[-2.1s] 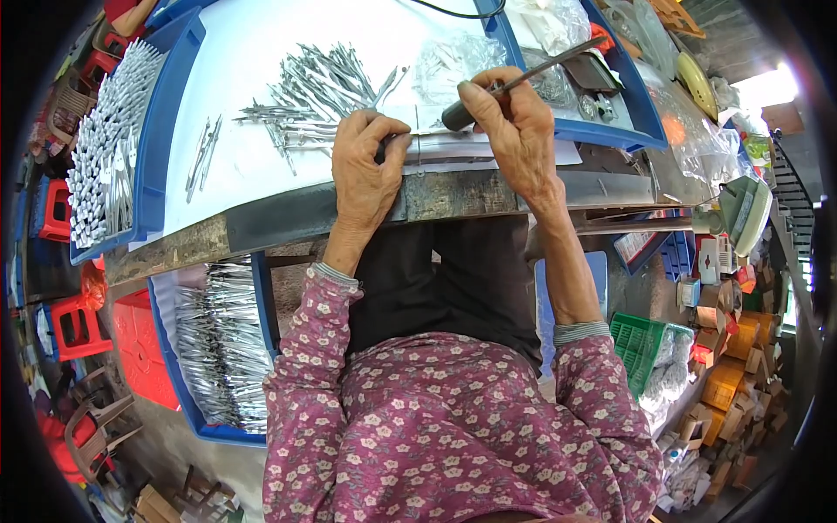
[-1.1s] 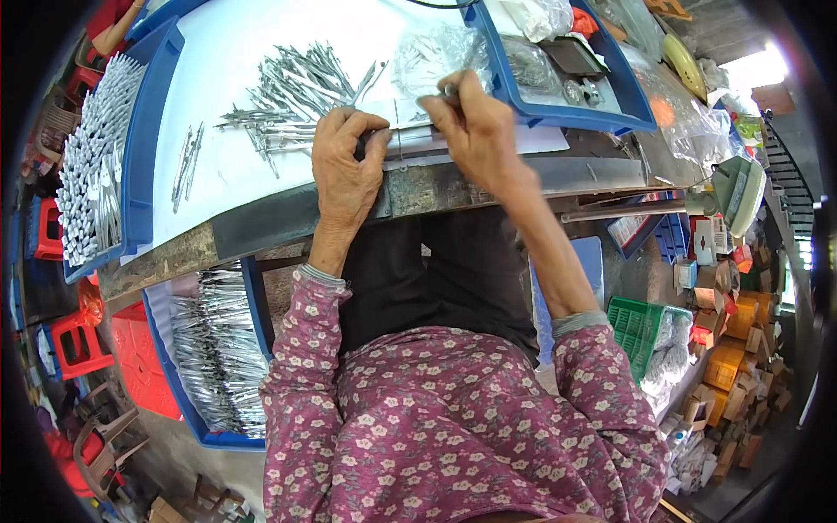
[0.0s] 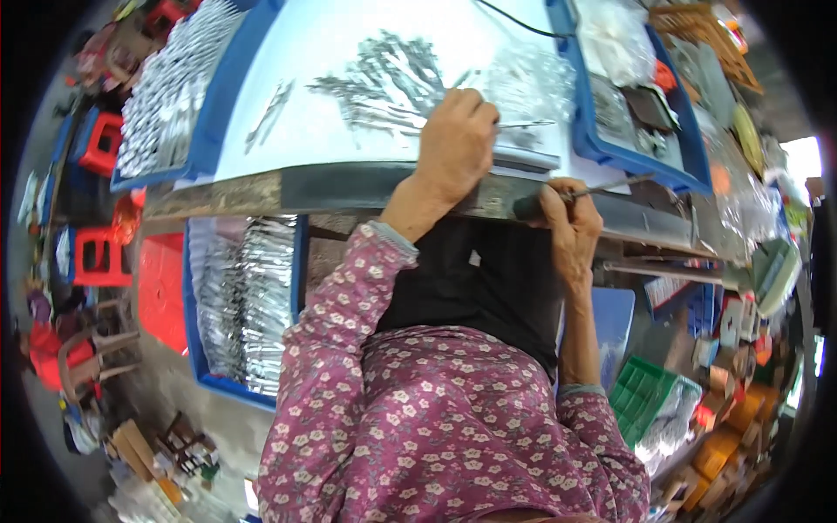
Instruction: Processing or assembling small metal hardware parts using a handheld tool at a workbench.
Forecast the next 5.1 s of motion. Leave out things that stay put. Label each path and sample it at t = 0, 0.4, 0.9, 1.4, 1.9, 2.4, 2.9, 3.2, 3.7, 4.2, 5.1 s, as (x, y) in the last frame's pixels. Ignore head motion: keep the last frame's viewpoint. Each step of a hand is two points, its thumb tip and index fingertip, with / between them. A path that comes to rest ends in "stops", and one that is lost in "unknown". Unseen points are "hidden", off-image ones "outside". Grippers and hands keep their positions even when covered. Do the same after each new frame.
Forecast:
black-handled screwdriver: (573, 195) (547, 197) (544, 197) (544, 200) (549, 202) (602, 158) (521, 59) (514, 72) (515, 81) (536, 64) (566, 81)
slim silver metal compass part: (504, 126) (304, 115) (268, 115) hidden hidden hidden hidden hidden hidden hidden hidden
slim silver metal compass part: hidden hidden hidden hidden hidden (342, 87) (340, 102) (334, 105) (332, 100) (353, 94) (443, 150)
left hand: (488, 127)/(491, 120) (302, 122)/(299, 124) (268, 126)/(264, 124) (328, 94)/(332, 82) (339, 91)/(345, 80) (331, 99)/(336, 84) (323, 115)/(333, 99) (324, 115)/(329, 102) (327, 107)/(329, 95) (347, 100)/(346, 94) (439, 132)/(443, 118)
right hand: (544, 190)/(546, 187) (522, 196)/(525, 191) (512, 199)/(517, 194) (511, 202)/(518, 195) (513, 205)/(520, 200) (567, 157)/(566, 157) (529, 75)/(527, 74) (522, 85)/(526, 84) (521, 90)/(527, 87) (524, 75)/(527, 83) (537, 79)/(532, 62)

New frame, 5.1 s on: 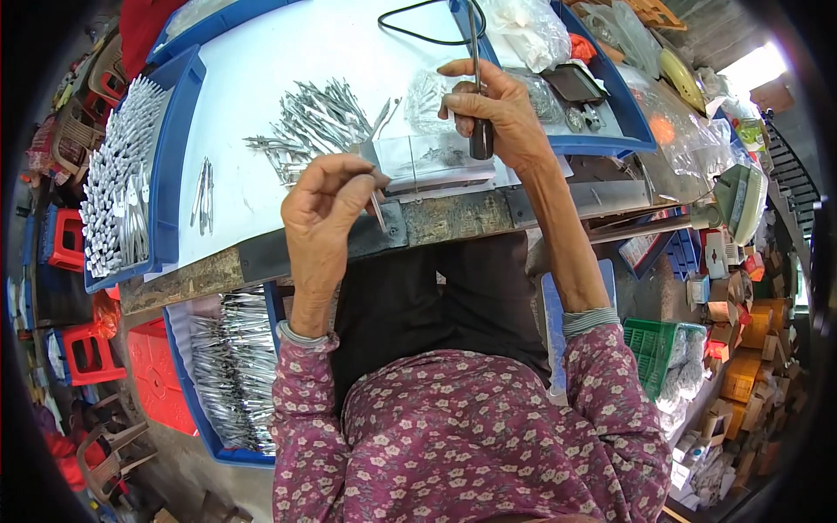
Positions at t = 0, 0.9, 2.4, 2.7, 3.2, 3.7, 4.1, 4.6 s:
black-handled screwdriver: (479, 89) (471, 121) (470, 167) (468, 172) (465, 176) (464, 179) (458, 180) (448, 191)
slim silver metal compass part: (373, 196) (389, 186) (398, 203) (392, 204) (393, 209) (406, 228) (403, 228) (399, 231)
small white plastic piece: hidden (437, 135) (441, 172) (440, 178) (436, 181) (435, 182) (429, 188) (420, 202)
left hand: (365, 180)/(365, 165) (391, 190)/(380, 172) (400, 212)/(396, 194) (399, 218)/(397, 205) (400, 216)/(401, 205) (401, 225)/(408, 216) (402, 224)/(401, 205) (401, 232)/(383, 199)
right hand: (449, 97)/(442, 80) (444, 134)/(431, 123) (440, 185)/(438, 180) (439, 192)/(437, 187) (436, 194)/(432, 189) (435, 199)/(432, 192) (430, 205)/(426, 198) (424, 221)/(421, 217)

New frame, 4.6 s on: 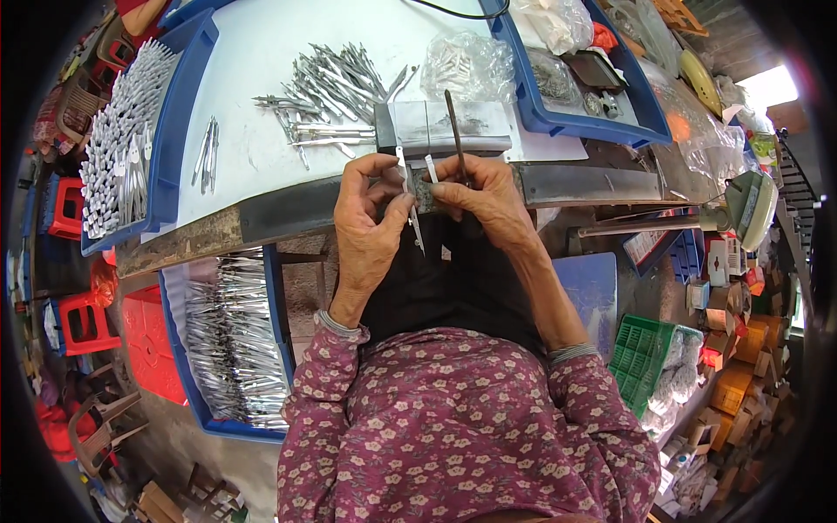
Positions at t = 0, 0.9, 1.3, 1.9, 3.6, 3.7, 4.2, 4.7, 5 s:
black-handled screwdriver: (462, 160) (442, 170) (446, 167) (445, 165) (418, 190) (415, 186) (447, 139) (498, 79) (461, 80)
slim silver metal compass part: (408, 196) (409, 197) (411, 198) (406, 195) (398, 194) (397, 186) (430, 139) (429, 133) (421, 135)
small white plastic piece: (432, 169) (415, 181) (418, 179) (416, 180) (402, 198) (404, 193) hidden hidden hidden
left hand: (410, 197)/(393, 162) (410, 201)/(394, 163) (410, 199)/(397, 159) (405, 197)/(396, 163) (383, 189)/(384, 172) (387, 184)/(385, 169) (407, 144)/(404, 137) (406, 142)/(405, 132) (412, 143)/(409, 138)
right hand: (435, 188)/(432, 184) (420, 200)/(417, 193) (425, 199)/(421, 193) (421, 201)/(421, 191) (411, 218)/(402, 195) (418, 208)/(406, 188) (465, 144)/(449, 132) (464, 99)/(458, 86) (432, 103)/(426, 84)

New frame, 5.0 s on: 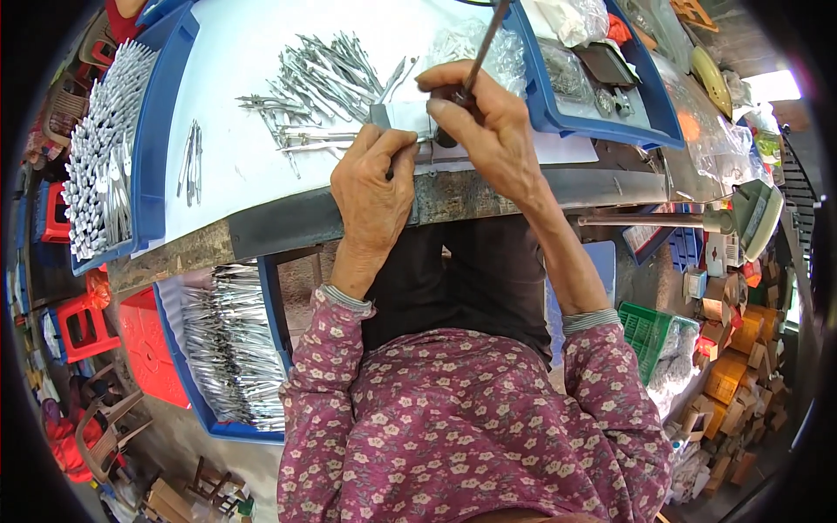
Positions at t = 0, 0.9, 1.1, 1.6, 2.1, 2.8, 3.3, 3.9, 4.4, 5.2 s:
black-handled screwdriver: (469, 81) (603, 105) (520, 103) (676, 421) (687, 454) (666, 439) (533, 158) (486, 40) (442, 63) (496, 54)
slim silver metal compass part: (422, 139) (440, 135) (443, 132) (445, 133) (459, 136) (219, 160) hidden hidden hidden hidden
slim silver metal compass part: hidden hidden hidden hidden hidden hidden hidden (285, 114) (284, 116) (384, 97)
left hand: (412, 147)/(409, 142) (411, 147)/(410, 144) (408, 144)/(407, 141) (433, 142)/(438, 127) (441, 144)/(455, 130) (218, 166)/(214, 160) (240, 129)/(241, 113) (267, 120)/(275, 98) (272, 126)/(277, 110) (386, 96)/(385, 84)
right hand: (437, 107)/(429, 84) (530, 84)/(547, 72) (495, 104)/(508, 102) (734, 433)/(708, 426) unknown

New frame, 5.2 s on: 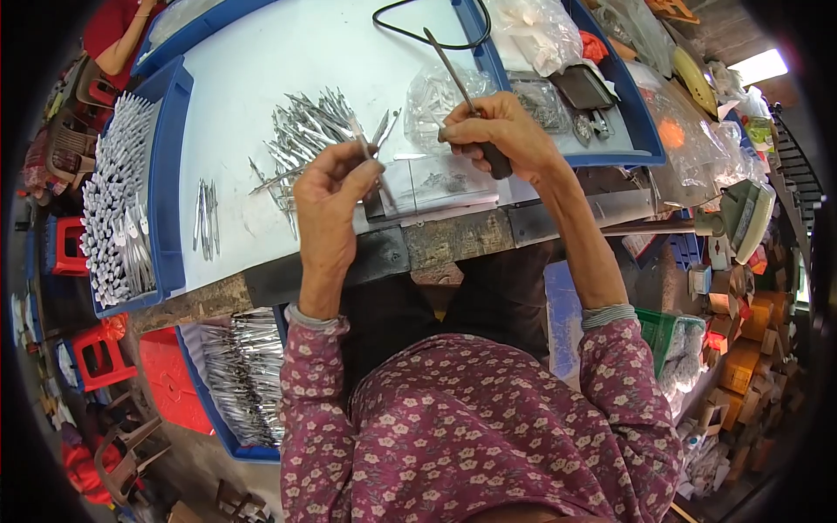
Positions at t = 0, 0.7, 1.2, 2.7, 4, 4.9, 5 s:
black-handled screwdriver: (471, 107) (469, 146) (476, 172) (438, 170) (557, 157) (472, 71) (442, 73)
slim silver metal compass part: (371, 162) (419, 168) (438, 176) (417, 186) (424, 186) (415, 181) (391, 185)
left hand: (372, 163)/(371, 149) (420, 165)/(424, 158) (431, 177)/(432, 165) (397, 194)/(393, 186) (400, 196)/(397, 195) (404, 191)/(402, 186) (379, 193)/(377, 188)
right hand: (449, 132)/(449, 136) (449, 186)/(449, 182) (460, 190)/(457, 175) (468, 177)/(449, 170) (474, 151)/(489, 136) (463, 92)/(464, 88) (454, 95)/(451, 88)

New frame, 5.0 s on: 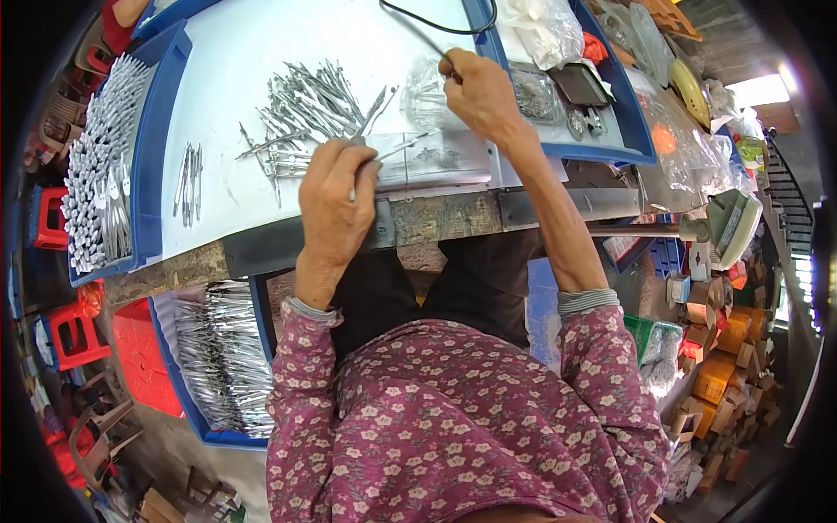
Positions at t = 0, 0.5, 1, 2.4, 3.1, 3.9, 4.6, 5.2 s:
black-handled screwdriver: (442, 55) (434, 85) (434, 82) (483, 111) (481, 140) (450, 177) (456, 183) (494, 119)
slim silver metal compass part: (382, 157) (234, 169) (190, 179) hidden hidden hidden hidden hidden
slim silver metal compass part: hidden hidden hidden (357, 138) (401, 159) (408, 161) (419, 170) (414, 162)
small white plastic piece: hidden hidden hidden (442, 115) (429, 152) hidden hidden hidden
left hand: (369, 165)/(368, 159) (230, 179)/(226, 179) (203, 193)/(197, 185) (355, 155)/(360, 128) (410, 168)/(410, 156) (412, 171)/(416, 175) (425, 179)/(422, 178) (391, 173)/(389, 169)
right hand: (452, 77)/(449, 70) (446, 98)/(448, 93) (445, 94)/(451, 89) (443, 133)/(443, 110) (439, 173)/(434, 148) (432, 178)/(424, 160) (454, 195)/(436, 175) (449, 133)/(440, 117)

